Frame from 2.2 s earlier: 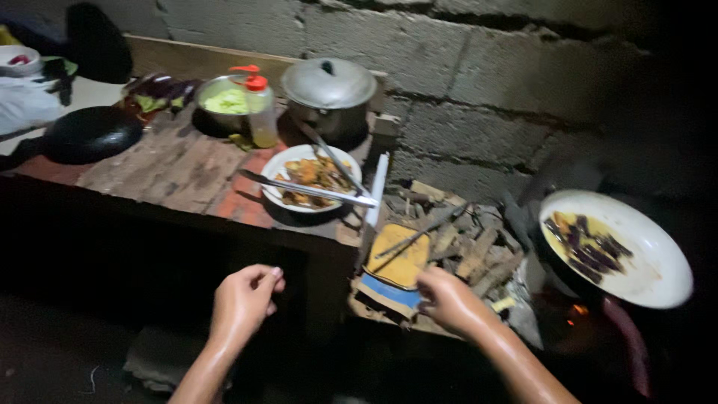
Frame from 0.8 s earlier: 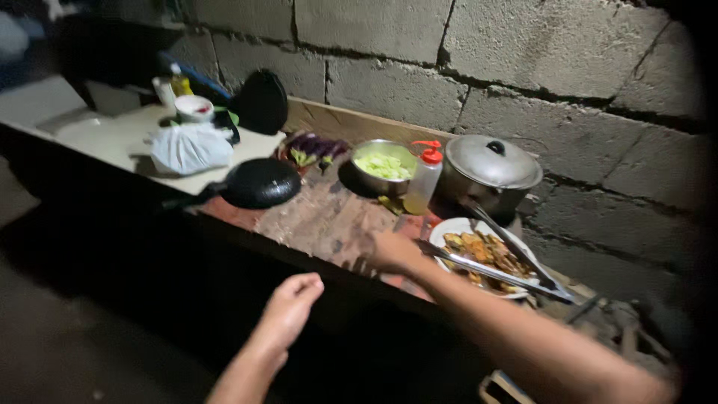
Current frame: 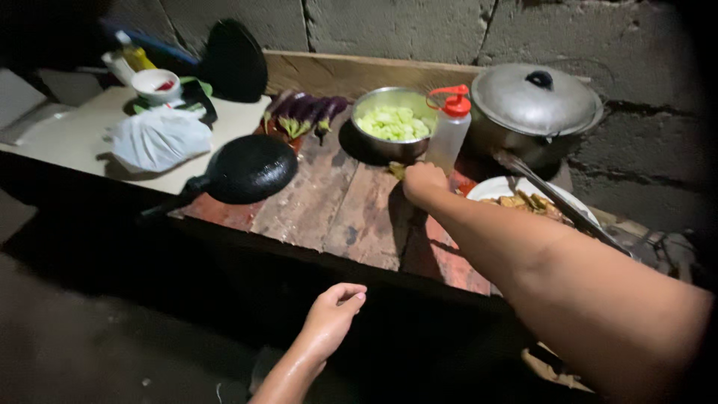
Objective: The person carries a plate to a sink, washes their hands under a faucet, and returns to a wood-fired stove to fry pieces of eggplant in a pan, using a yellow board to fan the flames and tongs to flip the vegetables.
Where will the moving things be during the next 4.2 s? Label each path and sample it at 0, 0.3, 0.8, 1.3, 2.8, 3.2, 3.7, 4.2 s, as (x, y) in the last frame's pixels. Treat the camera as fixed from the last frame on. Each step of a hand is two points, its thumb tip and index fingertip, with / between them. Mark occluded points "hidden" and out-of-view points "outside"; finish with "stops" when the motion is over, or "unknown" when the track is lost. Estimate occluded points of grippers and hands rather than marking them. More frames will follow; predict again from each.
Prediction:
small yellow-green wrapper: (398, 169) (400, 175) (522, 291) (699, 375) (609, 209) stops
left hand: (362, 296)/(366, 290) (369, 306)/(374, 303) (482, 315)/(484, 316) (490, 257)/(503, 277) (536, 299)/(528, 294) (506, 256)/(510, 277) (504, 307)/(455, 252) (324, 352)/(335, 355)
right hand: (413, 181)/(414, 180) (411, 179)/(416, 176) (535, 295)/(534, 308) (680, 387)/(665, 397) (605, 232)/(607, 236) (697, 217)/(666, 219) (700, 194)/outside (498, 262)/(486, 257)

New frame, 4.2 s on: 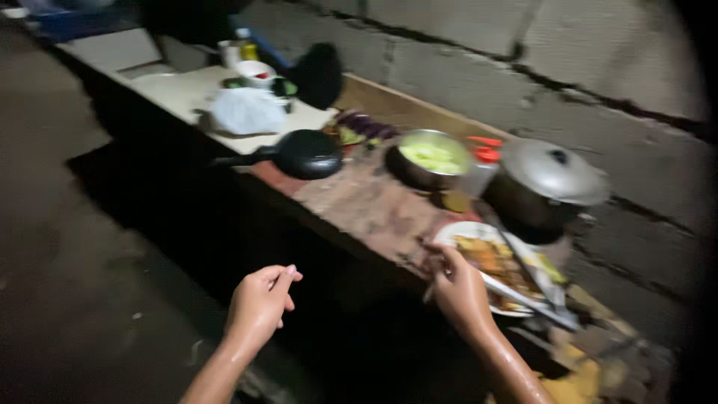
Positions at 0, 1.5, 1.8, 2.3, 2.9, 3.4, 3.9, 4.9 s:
black frying pan: (306, 154) (306, 144) (276, 128) (223, 101) (228, 102) (224, 91) stops
white plastic bag: (248, 111) (248, 111) (248, 111) (240, 118) (211, 102) (188, 88) (187, 86) (192, 97)
green plate holding a white bowl and knives: (260, 82) (260, 82) (260, 82) (260, 82) (260, 82) (260, 82) (259, 94) (236, 85)
left hand: (292, 273)/(298, 282) (132, 117)/(141, 121) (143, 116)/(153, 120) (210, 104)/(227, 83) (188, 68)/(195, 61) (171, 70)/(176, 65) (166, 65)/(172, 58) (181, 52)/(188, 48)
right hand: (429, 260)/(424, 257) (255, 166)/(257, 154) (238, 147)/(242, 127) (181, 136)/(195, 127) (198, 136)/(216, 133) (264, 111)/(261, 118) (258, 111)/(256, 113) (226, 107)/(228, 111)

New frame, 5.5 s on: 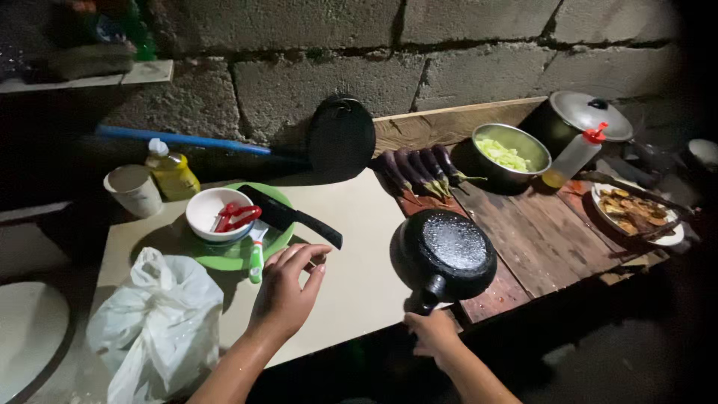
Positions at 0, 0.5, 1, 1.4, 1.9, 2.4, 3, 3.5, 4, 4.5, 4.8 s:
black frying pan: (449, 254) (442, 222) (387, 213) (375, 208) (386, 224) stops
left hand: (322, 268)/(327, 252) (304, 303)/(309, 286) (281, 298)/(287, 279) (281, 302)/(287, 281) (329, 308)/(313, 323) (456, 325)/(454, 284) (554, 330)/(548, 345) (521, 379)/(523, 402) (508, 382)/(495, 343) outside outside/(628, 402)
right hand: (405, 317)/(410, 323) (435, 308)/(449, 307) (413, 278)/(423, 273) (401, 273)/(413, 260) (449, 286)/(456, 286) (573, 320)/(559, 333) (605, 330)/(592, 306) (548, 294)/(536, 308) (569, 343)/(559, 320) outside/(620, 326) outside/(654, 341)

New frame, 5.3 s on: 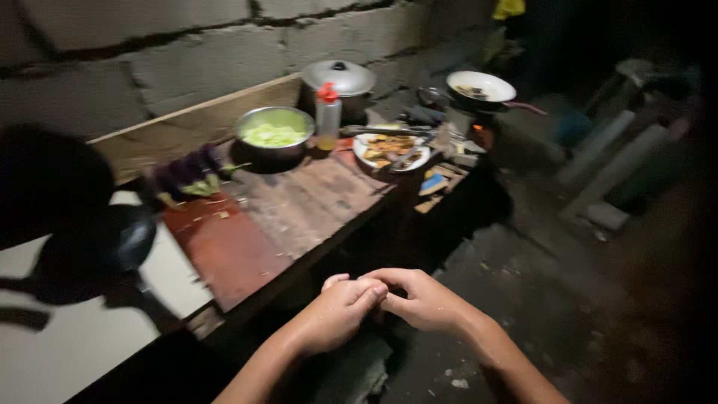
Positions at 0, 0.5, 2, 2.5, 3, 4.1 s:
white frying pan with red handle: (481, 88) (481, 88) (481, 88) (481, 88) (481, 88) (496, 72)
left hand: (379, 290)/(383, 307) (503, 258)/(497, 256) (546, 144)/(542, 144) (510, 124)/(506, 127) (516, 118)/(512, 123) (514, 105)/(509, 110)
right hand: (377, 301)/(359, 289) (523, 269)/(512, 254) (550, 147)/(545, 147) (531, 141)/(520, 141) (537, 113)/(534, 113) (534, 102)/(538, 105)

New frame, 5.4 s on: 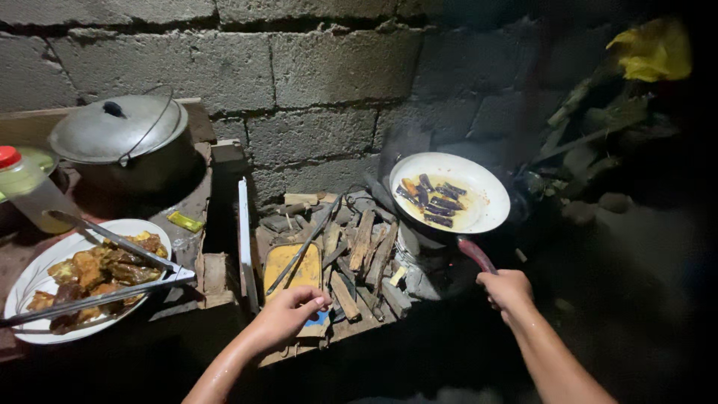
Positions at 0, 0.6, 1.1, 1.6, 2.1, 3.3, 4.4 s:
yellow plastic board: (292, 270) (292, 270) (292, 270) (300, 261) (322, 284) (437, 385) (530, 329)
left hand: (322, 302)/(327, 305) (312, 313)/(314, 310) (284, 319)/(282, 313) (289, 344)/(291, 341) (303, 301)/(312, 318) (295, 346)/(306, 352) (356, 325)/(357, 320)
right hand: (479, 279)/(484, 286) (420, 250)/(425, 244) (322, 306)/(318, 308) (311, 278)/(312, 279) (342, 313)/(328, 295) (487, 381)/(482, 378) (537, 358)/(534, 363)

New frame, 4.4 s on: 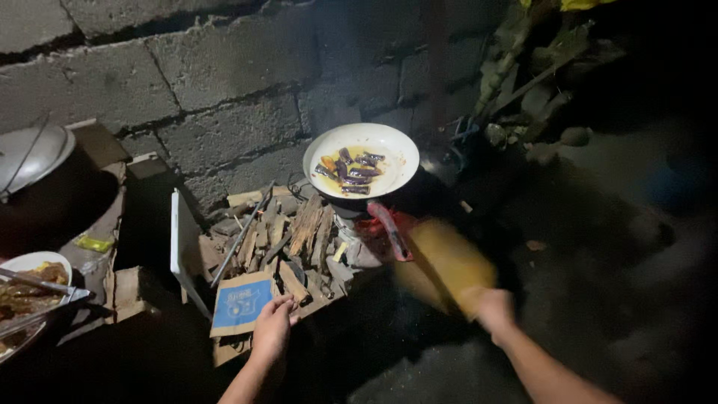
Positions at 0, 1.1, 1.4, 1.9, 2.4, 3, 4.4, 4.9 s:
yellow plastic board: (444, 267) (549, 259) (487, 254) (450, 265) (402, 290) (398, 311) (410, 329) (521, 259)
right hand: (468, 295)/(468, 300) (476, 278)/(474, 284) (473, 287)/(465, 285) (444, 307)/(448, 308) (448, 293)/(453, 296) (453, 295)/(460, 304) (453, 310)/(457, 309) (470, 289)/(466, 291)

